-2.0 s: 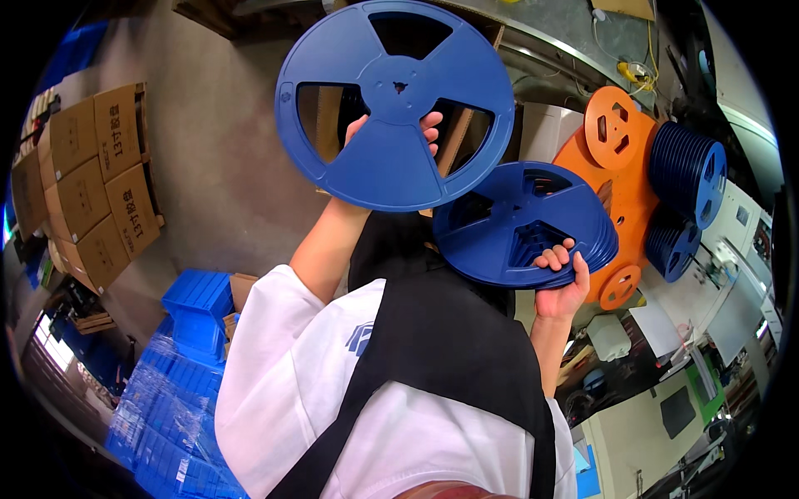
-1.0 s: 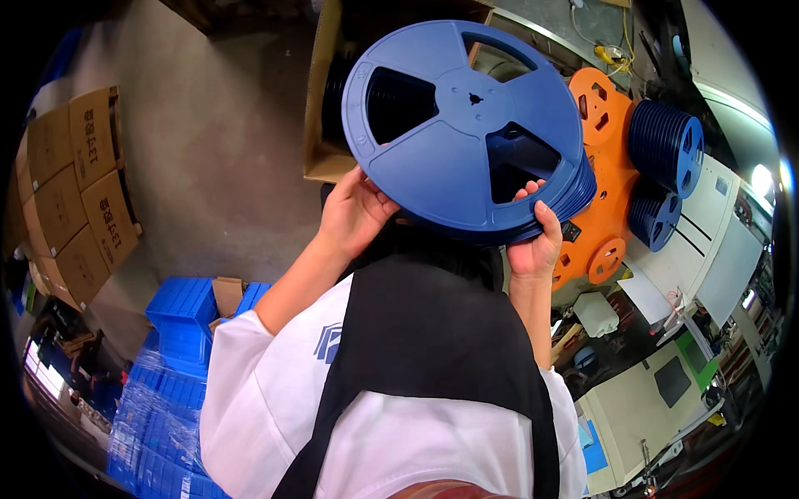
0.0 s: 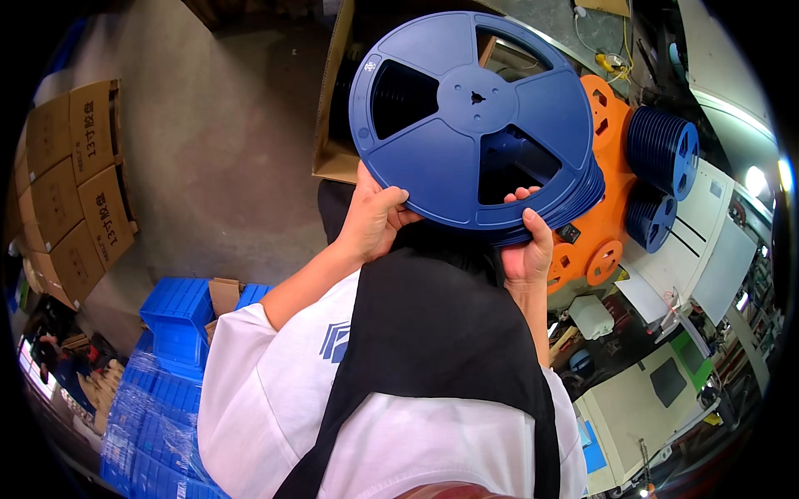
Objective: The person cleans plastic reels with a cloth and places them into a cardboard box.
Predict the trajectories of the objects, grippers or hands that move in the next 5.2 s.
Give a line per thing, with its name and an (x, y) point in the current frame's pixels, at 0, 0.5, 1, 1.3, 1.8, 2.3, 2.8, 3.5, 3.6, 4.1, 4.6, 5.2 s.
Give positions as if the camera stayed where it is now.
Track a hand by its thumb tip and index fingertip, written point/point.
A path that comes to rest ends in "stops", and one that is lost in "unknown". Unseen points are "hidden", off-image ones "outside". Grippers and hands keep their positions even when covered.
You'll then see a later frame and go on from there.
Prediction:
blue plastic reel: (474, 110) (471, 112) (474, 118) (440, 147) (433, 328) (403, 338) (398, 328) hidden hidden hidden hidden hidden
stack of blue plastic reels: (527, 197) (527, 197) (538, 187) (526, 159) (519, 180) (459, 246) (453, 282) (468, 259) (491, 238) (606, 158) (612, 137) (628, 155)
left hand: (408, 193)/(392, 148) (403, 194)/(391, 146) (395, 170)/(401, 155) (416, 226)/(394, 200) (470, 325)/(458, 335) (423, 349)/(411, 345) (416, 327)/(400, 347) (440, 282)/(402, 297) (457, 277)/(433, 289) (531, 234)/(546, 216) (531, 183)/(543, 170) (522, 146)/(537, 132)
right hand: (526, 215)/(532, 188) (524, 215)/(530, 189) (533, 211)/(536, 184) (551, 172)/(537, 145) (552, 158)/(529, 153) (497, 244)/(478, 229) (494, 291)/(480, 274) (592, 189)/(560, 227) (620, 173)/(591, 207) (690, 149)/(675, 163) (678, 174)/(664, 169) (681, 188)/(654, 163)

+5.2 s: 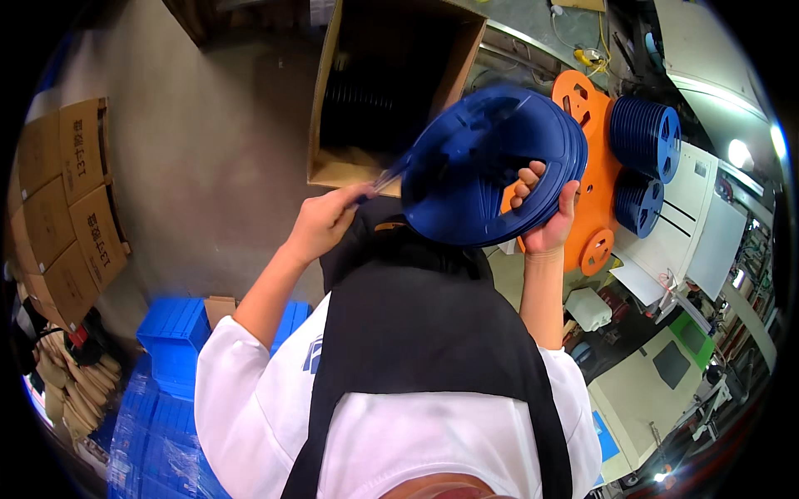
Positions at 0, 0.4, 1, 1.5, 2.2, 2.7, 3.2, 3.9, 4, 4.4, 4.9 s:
stack of blue plastic reels: (496, 168) (532, 186) (515, 195) (517, 202) (529, 187) (510, 167) (535, 201) (522, 201) (519, 203) (515, 206) (519, 213)
blue plastic reel: (431, 143) (411, 121) (389, 115) (385, 68) hidden hidden hidden hidden hidden hidden hidden
blue plastic reel: hidden hidden hidden hidden hidden hidden (456, 112) (433, 115) (429, 116) (362, 79) (396, 75)
left hand: (355, 207)/(367, 189) (338, 199)/(348, 181) (331, 171)/(338, 157) (376, 93)/(376, 89) (378, 149)/(375, 116) (399, 183)/(429, 178) (367, 172)/(377, 155) (366, 171)/(373, 155) (364, 168)/(370, 153) (353, 116)/(353, 104) (392, 100)/(385, 86)
right hand: (577, 184)/(534, 166) (575, 202)/(545, 191) (566, 217)/(540, 206) (561, 231)/(538, 221) (589, 249)/(568, 229) (600, 240)/(580, 226) (586, 223)/(555, 196) (576, 219)/(548, 206) (574, 221)/(548, 208) (566, 226)/(543, 215) (565, 235)/(542, 224)

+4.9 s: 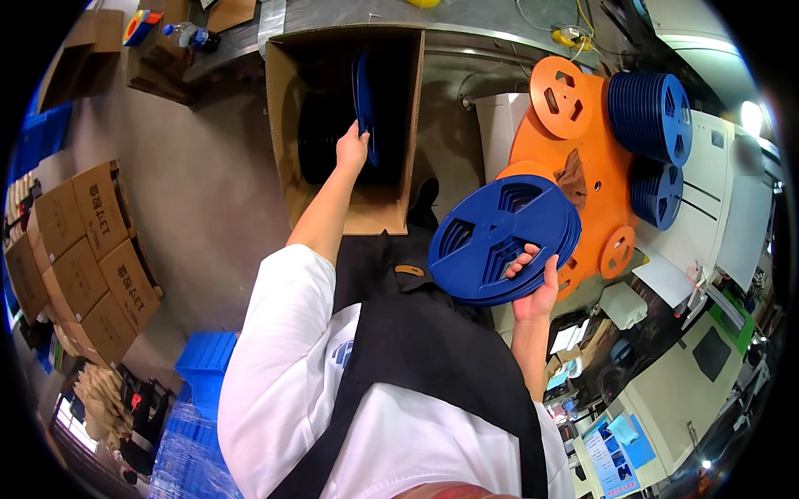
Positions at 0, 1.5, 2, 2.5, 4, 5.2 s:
stack of blue plastic reels: (503, 238) (500, 231) (519, 234) (524, 238) (516, 247) (459, 212)
blue plastic reel: hidden (408, 162) (395, 163) (404, 177) (362, 108) hidden
left hand: (366, 135)/(357, 121) (340, 239)/(350, 221) (320, 230)/(330, 209) (318, 236)/(329, 216) (359, 128)/(356, 116) (354, 237)/(378, 229)
right hand: (558, 255)/(530, 247) (588, 240)/(541, 210) (570, 241)/(538, 238) (562, 241)/(532, 237) (561, 264)/(536, 258) (584, 264)/(549, 254)

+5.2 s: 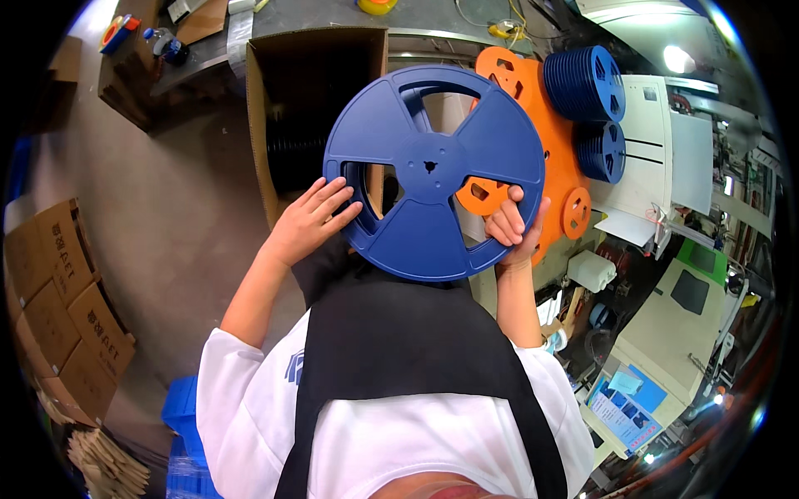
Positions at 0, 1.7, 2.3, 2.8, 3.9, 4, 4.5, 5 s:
blue plastic reel: hidden (329, 133) (296, 117) (321, 120) hidden hidden hidden hidden
blue plastic reel: hidden (474, 190) (459, 203) (470, 200) (387, 184) (394, 182) (397, 190) (414, 165)
left hand: (335, 218)/(359, 204) (293, 196)/(297, 178) (297, 145)/(295, 136) (323, 149)/(306, 137) (434, 211)/(438, 158) (397, 187)/(392, 140) (321, 180)/(311, 147) (326, 221)/(349, 201)
right hand: (551, 199)/(519, 193) (529, 192)/(502, 199) (508, 204)/(486, 214) (518, 209)/(495, 216) (500, 194)/(470, 209) (502, 193)/(473, 210) (502, 195)/(476, 210) (524, 176)/(492, 178)

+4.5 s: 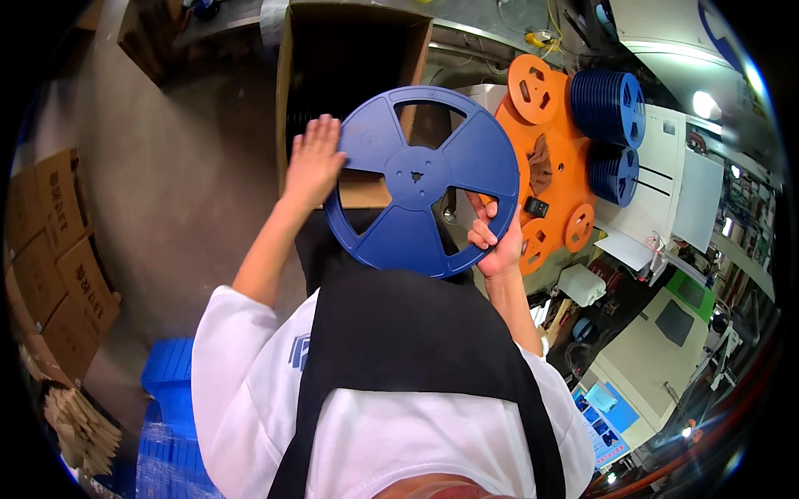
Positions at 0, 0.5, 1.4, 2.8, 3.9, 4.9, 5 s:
blue plastic reel: (419, 180) (441, 158) (409, 137) (335, 95) hidden hidden hidden
left hand: (342, 158)/(337, 123) (344, 201)/(372, 184) (341, 193)/(346, 179) (328, 128)/(307, 111) (304, 240)/(295, 234) (321, 234)/(312, 228) (319, 227)/(312, 221)
right hand: (521, 201)/(496, 211) (544, 186)/(516, 183) (529, 219)/(511, 205) (498, 237)/(482, 228) (593, 86)/(607, 92) (572, 109)/(574, 114) (577, 114)/(578, 119)

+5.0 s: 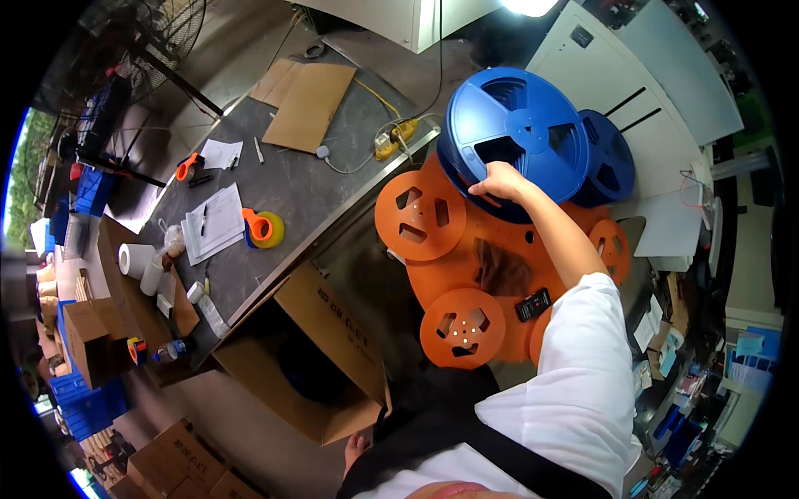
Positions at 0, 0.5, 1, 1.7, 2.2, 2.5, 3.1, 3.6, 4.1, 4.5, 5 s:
tall stack of blue plastic reels: (513, 137) (383, 342) (339, 445) (360, 447) stops
left hand: (360, 438)/(357, 433) (344, 435)/(343, 428) (316, 452)/(310, 445) (345, 457)/(355, 447) (348, 458)/(357, 446) (353, 459)/(359, 449) (325, 461)/(343, 452) (345, 461)/(351, 449) (352, 462)/(357, 449) (339, 463)/(341, 453) (281, 456)/(285, 455)
right hand: (473, 193)/(485, 188) (393, 408)/(401, 397) (368, 498)/(374, 487) outside/(372, 492) outside/(371, 489) outside/(363, 486) outside/(372, 493) outside/(364, 483) outside/(363, 479) outside/(372, 486) outside/(369, 495)

